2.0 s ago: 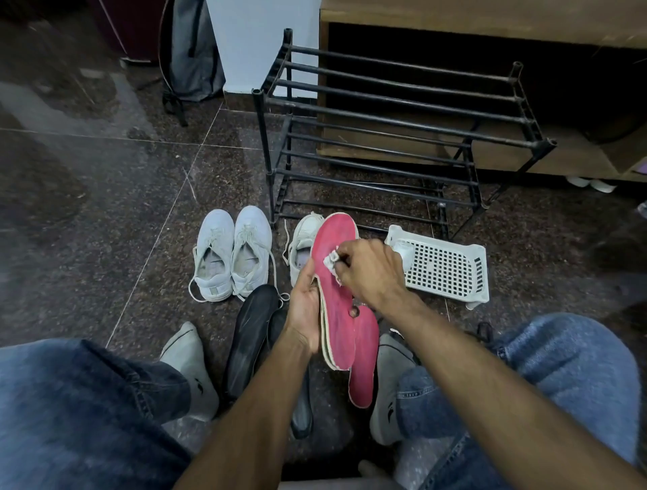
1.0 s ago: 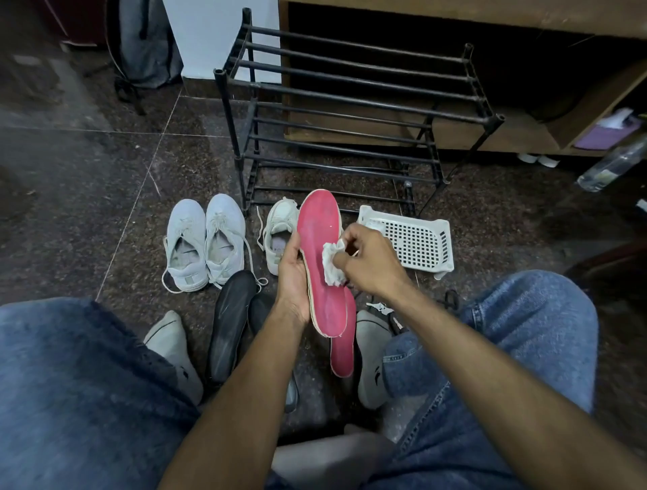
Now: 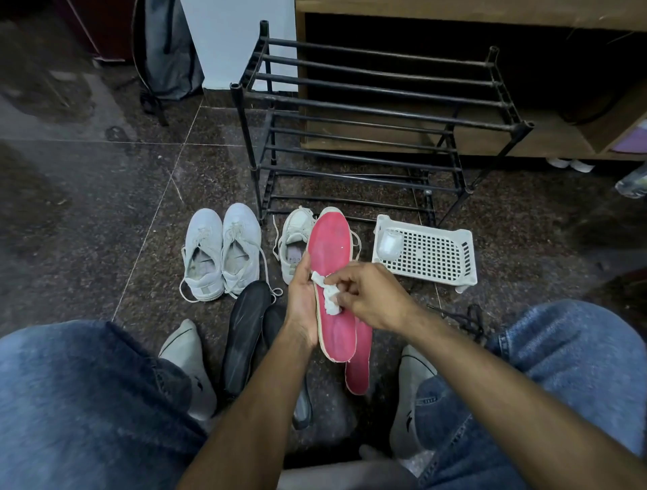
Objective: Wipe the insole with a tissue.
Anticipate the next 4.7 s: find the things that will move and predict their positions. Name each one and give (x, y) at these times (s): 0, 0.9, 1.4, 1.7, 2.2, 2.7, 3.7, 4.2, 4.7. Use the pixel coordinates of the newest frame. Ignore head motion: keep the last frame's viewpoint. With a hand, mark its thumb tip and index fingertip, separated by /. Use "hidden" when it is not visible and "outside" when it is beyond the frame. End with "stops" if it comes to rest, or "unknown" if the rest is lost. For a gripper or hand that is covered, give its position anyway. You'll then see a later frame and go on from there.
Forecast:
pink insole: (334, 285) (316, 269) (312, 268) (303, 258) (320, 247) (322, 253) (318, 258) (327, 258) (336, 269)
crumpled white tissue: (328, 293) (316, 328) (325, 327) (332, 290) (326, 263) (327, 275) (311, 292) (316, 274) (319, 255)
left hand: (314, 253)/(352, 261) (295, 243)/(336, 248) (289, 241)/(327, 243) (295, 233)/(339, 247) (306, 240)/(354, 244) (308, 243)/(348, 244) (301, 246)/(344, 249) (311, 247)/(356, 252) (320, 258)/(355, 258)
right hand: (334, 296)/(324, 279) (323, 326)/(314, 324) (331, 322)/(321, 320) (335, 287)/(334, 283) (332, 262)/(328, 260) (332, 277)/(328, 274) (318, 293)/(310, 292) (323, 273)/(316, 273) (324, 258)/(320, 258)

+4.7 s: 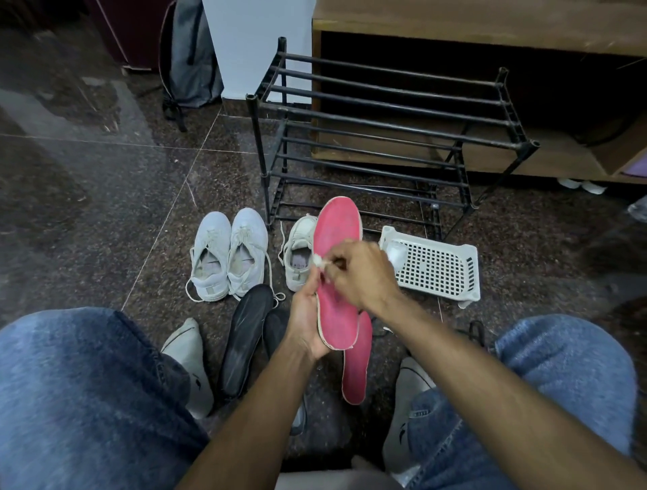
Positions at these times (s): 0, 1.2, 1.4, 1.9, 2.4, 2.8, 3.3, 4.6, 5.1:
pink insole: (336, 275) (333, 304) (330, 299) (341, 305) (327, 295) (337, 315) (343, 313) (353, 318) (332, 291)
crumpled white tissue: (319, 261) (318, 267) (321, 249) (332, 240) (317, 247) (325, 273) (330, 244) (345, 245) (343, 280)
left hand: (321, 263)/(355, 265) (311, 258)/(348, 263) (304, 254)/(343, 258) (315, 258)/(349, 269) (302, 250)/(340, 259) (325, 248)/(356, 254) (309, 250)/(346, 257) (321, 254)/(355, 262) (297, 232)/(339, 247)
right hand: (325, 263)/(320, 263) (323, 263)/(324, 266) (325, 250)/(324, 253) (335, 238)/(332, 237) (325, 244)/(324, 244) (330, 273)/(328, 274) (334, 241)/(334, 238) (351, 244)/(350, 245) (344, 279)/(343, 278)

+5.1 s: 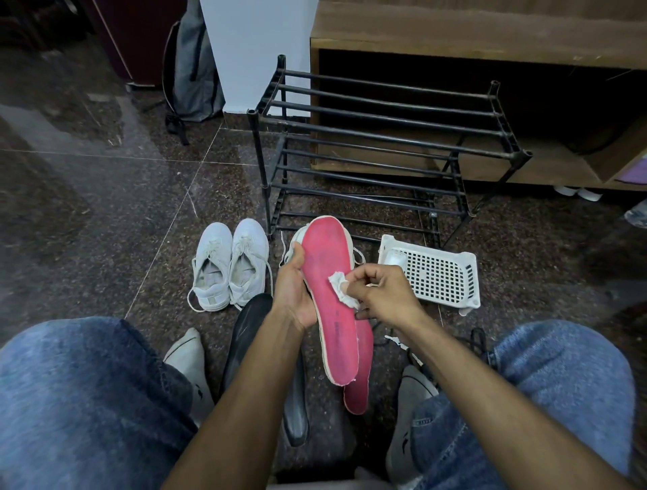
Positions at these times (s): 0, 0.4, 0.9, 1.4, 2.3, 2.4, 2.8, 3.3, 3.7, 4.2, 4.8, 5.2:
pink insole: (333, 299) (334, 286) (337, 287) (340, 284) (344, 293) (345, 296) (337, 288) (337, 273) (328, 281) (325, 280) (323, 285) (327, 281)
crumpled white tissue: (343, 288) (344, 281) (331, 276) (329, 300) (356, 247) (352, 257) (348, 272) (332, 296) (322, 308) stops
left hand: (298, 241)/(339, 256) (318, 262)/(358, 271) (323, 260)/(360, 269) (323, 264)/(362, 278) (329, 269)/(363, 283) (331, 269)/(365, 285) (321, 264)/(356, 272) (322, 257)/(357, 265) (315, 268)/(355, 273) (314, 267)/(349, 272) (319, 274)/(347, 279) (316, 279)/(351, 281)
right hand: (344, 286)/(343, 286) (349, 276)/(348, 280) (335, 270)/(328, 265) (335, 297)/(330, 299) (364, 242)/(360, 236) (360, 252)/(355, 246) (355, 266)/(346, 261) (338, 290)/(331, 289) (331, 311)/(316, 302) (323, 313)/(313, 305) (327, 314)/(319, 305) (329, 312)/(316, 308)

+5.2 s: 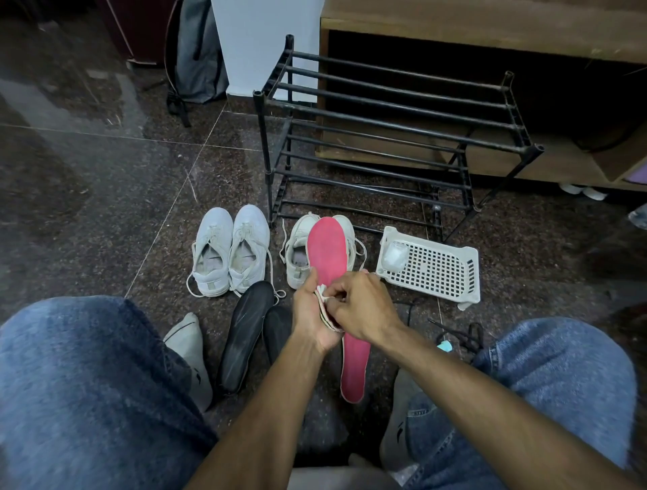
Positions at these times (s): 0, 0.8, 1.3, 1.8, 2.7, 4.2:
pink insole: (330, 271) (317, 254) (319, 254) (315, 242) (341, 263) (350, 328)
crumpled white tissue: (322, 295) (335, 301) (329, 294) (351, 325) (332, 287) (334, 273)
left hand: (318, 268)/(355, 271) (304, 260)/(337, 258) (309, 262)/(341, 265) (298, 246)/(319, 245) (328, 269)/(353, 272) (325, 262)/(364, 273)
right hand: (331, 302)/(319, 298) (342, 306)/(333, 301) (337, 296)/(331, 291) (364, 325)/(352, 325) (340, 287)/(330, 285) (346, 271)/(343, 276)

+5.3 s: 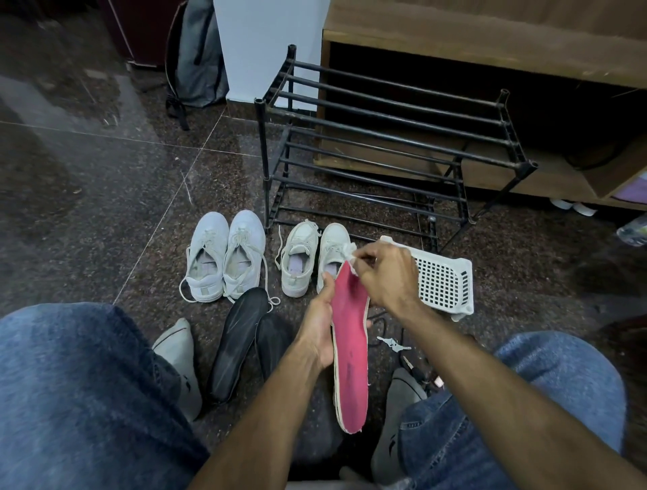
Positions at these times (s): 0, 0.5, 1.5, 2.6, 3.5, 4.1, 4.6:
pink insole: (350, 343) (348, 338) (338, 327) (315, 295) (325, 266) (333, 280) (334, 277)
crumpled white tissue: (350, 254) (346, 294) (328, 317) (324, 309) (318, 295) (323, 280) (325, 282)
left hand: (332, 272)/(368, 288) (322, 272)/(364, 285) (307, 261)/(347, 275) (274, 249)/(323, 252) (314, 264)/(350, 268) (325, 272)/(352, 275) (324, 269)/(352, 271)
right hand: (356, 258)/(351, 254) (348, 294)/(345, 295) (336, 319)/(327, 320) (329, 313)/(324, 307) (327, 295)/(317, 291) (334, 282)/(324, 279) (334, 280)/(325, 278)

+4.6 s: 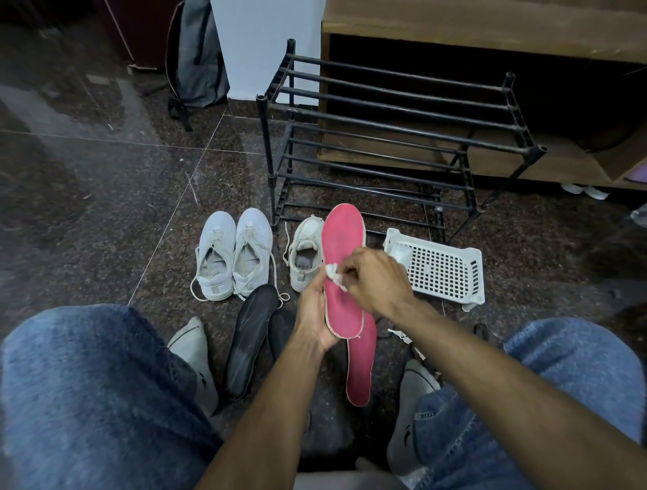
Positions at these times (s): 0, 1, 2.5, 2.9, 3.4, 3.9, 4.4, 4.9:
pink insole: (343, 271) (361, 271) (354, 318) (362, 325) (345, 299) (351, 289) (353, 303) (354, 302)
crumpled white tissue: (335, 276) (351, 260) (340, 297) (353, 250) (350, 280) (352, 277) (358, 247) (356, 250)
left hand: (333, 263)/(361, 264) (355, 262)/(376, 269) (332, 260)/(363, 271) (335, 266)/(361, 274) (313, 249)/(352, 260) (332, 270)/(361, 275) (343, 274)/(366, 286) (340, 264)/(372, 282)
right hand: (343, 273)/(334, 272) (362, 259)/(357, 261) (346, 293)/(336, 293) (364, 249)/(358, 242) (350, 282)/(349, 277) (359, 276)/(354, 270) (367, 246)/(362, 243) (362, 247)/(358, 243)

